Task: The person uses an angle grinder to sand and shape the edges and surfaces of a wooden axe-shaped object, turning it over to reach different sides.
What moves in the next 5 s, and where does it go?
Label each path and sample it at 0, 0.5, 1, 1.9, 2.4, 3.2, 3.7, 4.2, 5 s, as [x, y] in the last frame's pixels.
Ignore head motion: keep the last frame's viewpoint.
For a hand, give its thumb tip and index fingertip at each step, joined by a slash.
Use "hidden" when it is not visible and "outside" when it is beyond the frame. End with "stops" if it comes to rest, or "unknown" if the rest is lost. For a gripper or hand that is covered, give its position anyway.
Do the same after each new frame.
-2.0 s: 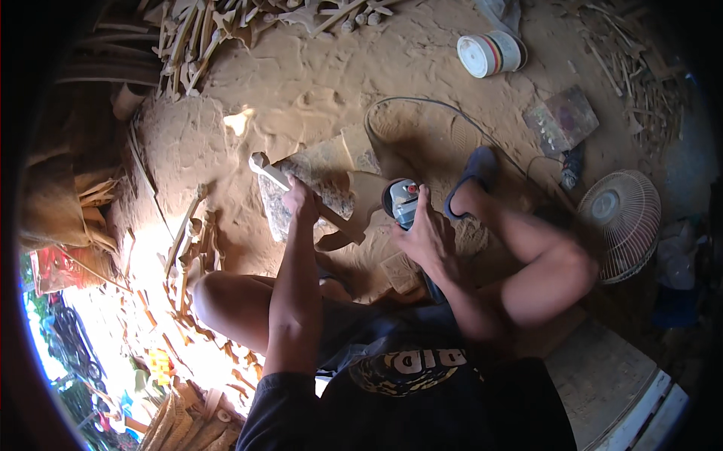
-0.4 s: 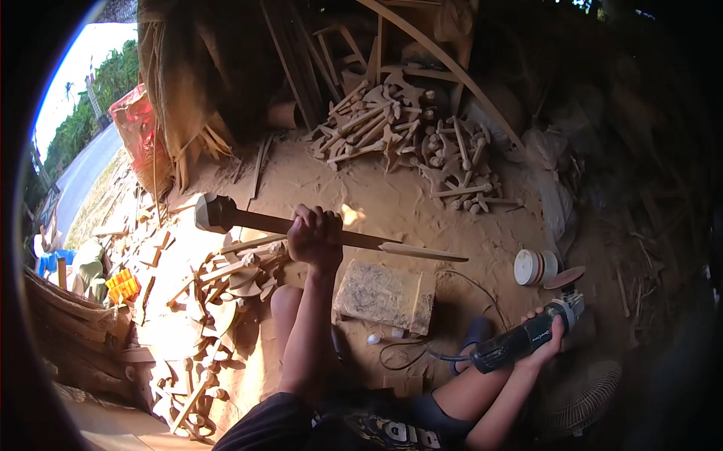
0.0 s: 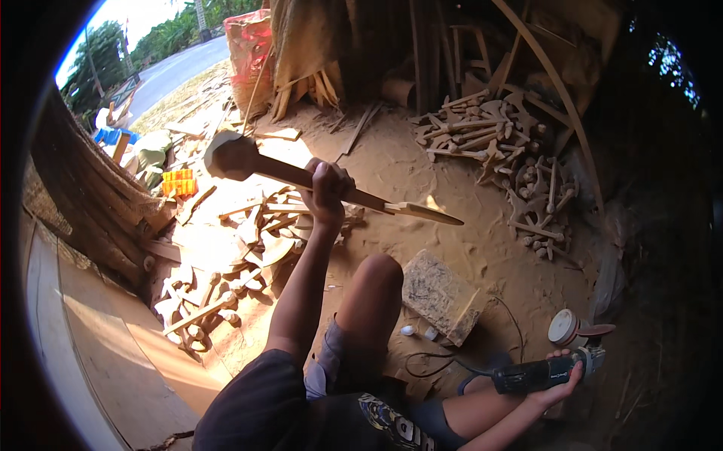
angle grinder: [548, 371] [548, 365] [544, 362] [559, 372] [558, 376] [551, 371] [534, 351] [460, 295] [457, 287]
wooden toy axe: [333, 189] [222, 297] [199, 317] stops
wooden toy axe: hidden [264, 214] [264, 214] [272, 199] [291, 208] [334, 257] [406, 262] [407, 272] [410, 269]
left hand: [322, 163]/[327, 179] [216, 292]/[217, 284] [268, 287]/[270, 291] [265, 212]/[266, 217] [265, 158]/[279, 167] [345, 288]/[339, 279] [408, 266]/[403, 263] [417, 286]/[417, 281] [421, 278]/[424, 277]
right hand: [581, 364]/[572, 351] [577, 350]/[570, 339] [572, 347]/[575, 338] [578, 357]/[584, 348] [590, 366]/[580, 354] [577, 362]/[574, 350] [552, 330]/[539, 333] [444, 296]/[474, 287] [443, 285]/[470, 279]

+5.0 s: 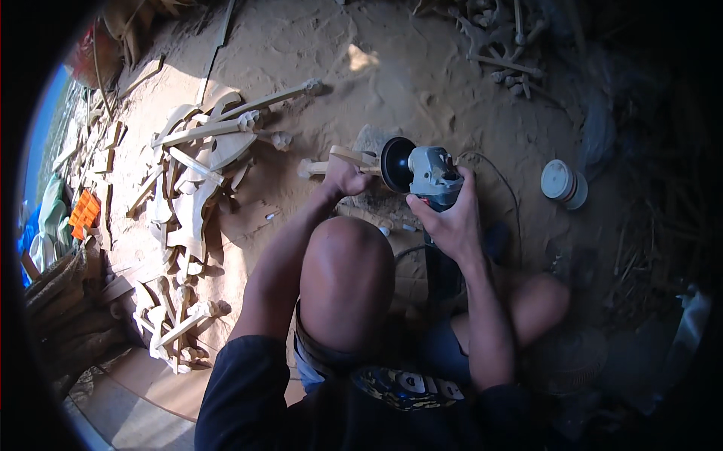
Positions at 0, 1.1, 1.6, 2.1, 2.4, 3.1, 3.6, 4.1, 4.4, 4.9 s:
angle grinder: [434, 192] [439, 190] [439, 197] [437, 189] [439, 190] [438, 200] [538, 235] [495, 235] [481, 234] [471, 229]
wooden toy axe: [352, 166] [360, 168] [360, 169] [359, 167] [360, 169] [355, 166] [376, 138] [336, 189] stops
left hand: [373, 173]/[375, 168] [371, 177]/[372, 169] [375, 176]/[370, 170] [375, 179]/[372, 171] [372, 178]/[370, 168] [369, 175]/[369, 163] [376, 150]/[382, 144] [389, 194]/[391, 190] stops
right hand: [412, 200]/[449, 170] [415, 198]/[457, 170] [417, 206]/[457, 176] [416, 199]/[458, 167] [417, 201]/[461, 173] [422, 209]/[464, 182] [524, 236]/[552, 217] [476, 243]/[514, 206] [462, 243]/[498, 205] [454, 240]/[489, 202]

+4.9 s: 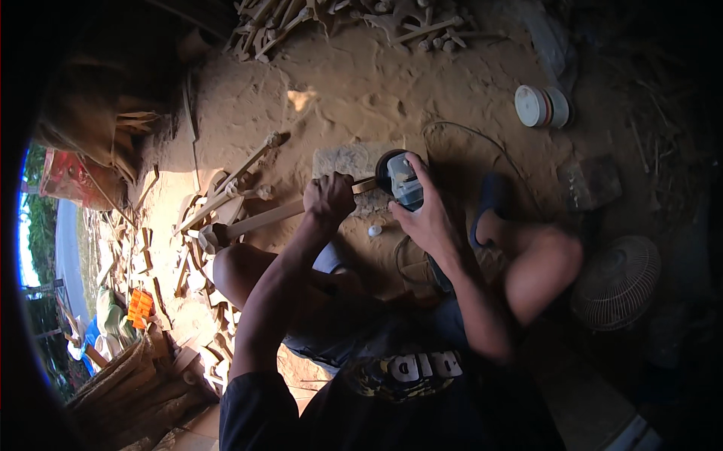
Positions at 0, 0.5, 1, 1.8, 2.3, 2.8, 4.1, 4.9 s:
angle grinder: [407, 188] [407, 188] [406, 184] [404, 179] [401, 175] [422, 176] [395, 191] [382, 179]
wooden toy axe: [298, 206] [297, 207] [297, 207] [298, 207] [298, 208] [289, 203] [379, 234] [381, 232]
left hand: [342, 191]/[343, 190] [342, 190]/[343, 188] [342, 190]/[341, 189] [343, 189]/[343, 188] [343, 192]/[345, 189] [334, 179]/[335, 176] [389, 220]/[392, 218] [389, 222]/[391, 218]
right hand: [396, 206]/[411, 157] [393, 202]/[409, 153] [397, 200]/[412, 149] [392, 191]/[410, 139] [390, 192]/[404, 139] [408, 192]/[425, 143] [385, 209]/[396, 157] [375, 198]/[383, 146]

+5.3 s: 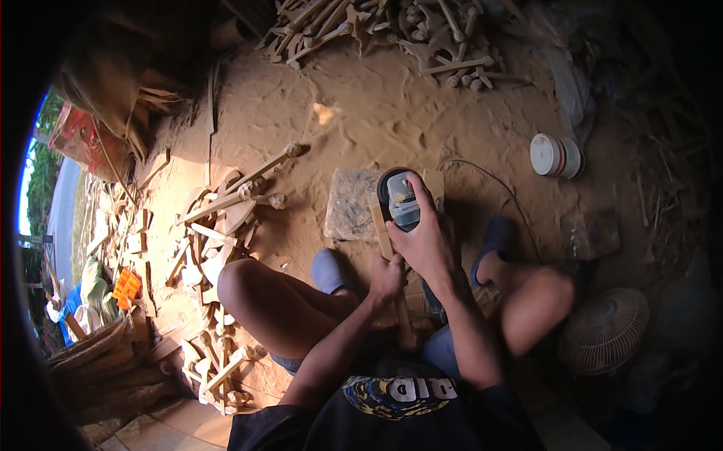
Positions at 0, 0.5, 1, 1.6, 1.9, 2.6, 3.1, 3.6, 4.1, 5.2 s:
angle grinder: [404, 207] [431, 226] [525, 215] [511, 219] [476, 226] [407, 242] [394, 240] [384, 225] [410, 241] [420, 244]
wooden toy axe: [390, 259] [390, 259] [352, 165] [341, 204] [339, 153] [312, 176] [314, 173] [320, 167] [321, 169] [321, 172]
left hand: [402, 254]/[403, 254] [401, 254]/[402, 250] [351, 178]/[355, 173] [341, 186]/[347, 178] [361, 174]/[340, 145] [304, 145]/[307, 158] [306, 142]/[319, 149] [315, 138]/[319, 150] [314, 138]/[316, 150] [311, 138]/[322, 147]
right hand: [397, 225]/[413, 177] [419, 244]/[438, 197] [505, 221]/[545, 187] [490, 229]/[529, 191] [458, 239]/[487, 194] [397, 263]/[411, 213] [389, 261]/[395, 211] [382, 243]/[384, 192] [404, 263]/[411, 212] [415, 264]/[424, 215]

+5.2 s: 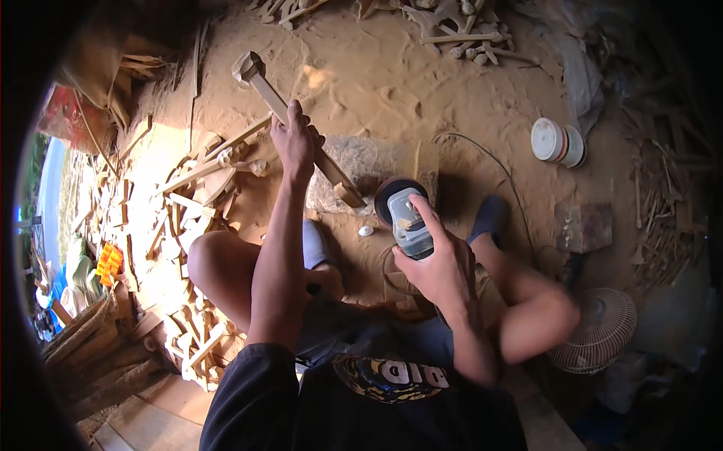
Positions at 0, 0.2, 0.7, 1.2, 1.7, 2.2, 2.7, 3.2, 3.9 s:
angle grinder: [410, 225] [461, 217] [494, 232] [426, 207] [427, 207] [437, 233] [420, 205] [418, 204] [433, 230]
wooden toy axe: [303, 138] [329, 120] [366, 133] [344, 123] [349, 128] [353, 143] [341, 132] [341, 131] [349, 145]
left hand: [294, 99]/[305, 110] [328, 134]/[350, 135] [350, 139]/[356, 128] [337, 125]/[341, 112] [336, 127]/[342, 112] [324, 127]/[335, 109] [324, 135]/[336, 116] [325, 132]/[335, 112] [318, 130]/[324, 112]
right hand: [403, 247]/[417, 194] [445, 233]/[473, 186] [500, 212]/[530, 188] [414, 190]/[434, 161] [412, 197]/[433, 165] [428, 217]/[455, 205] [401, 195]/[425, 161] [399, 199]/[422, 165] [421, 218]/[456, 204]

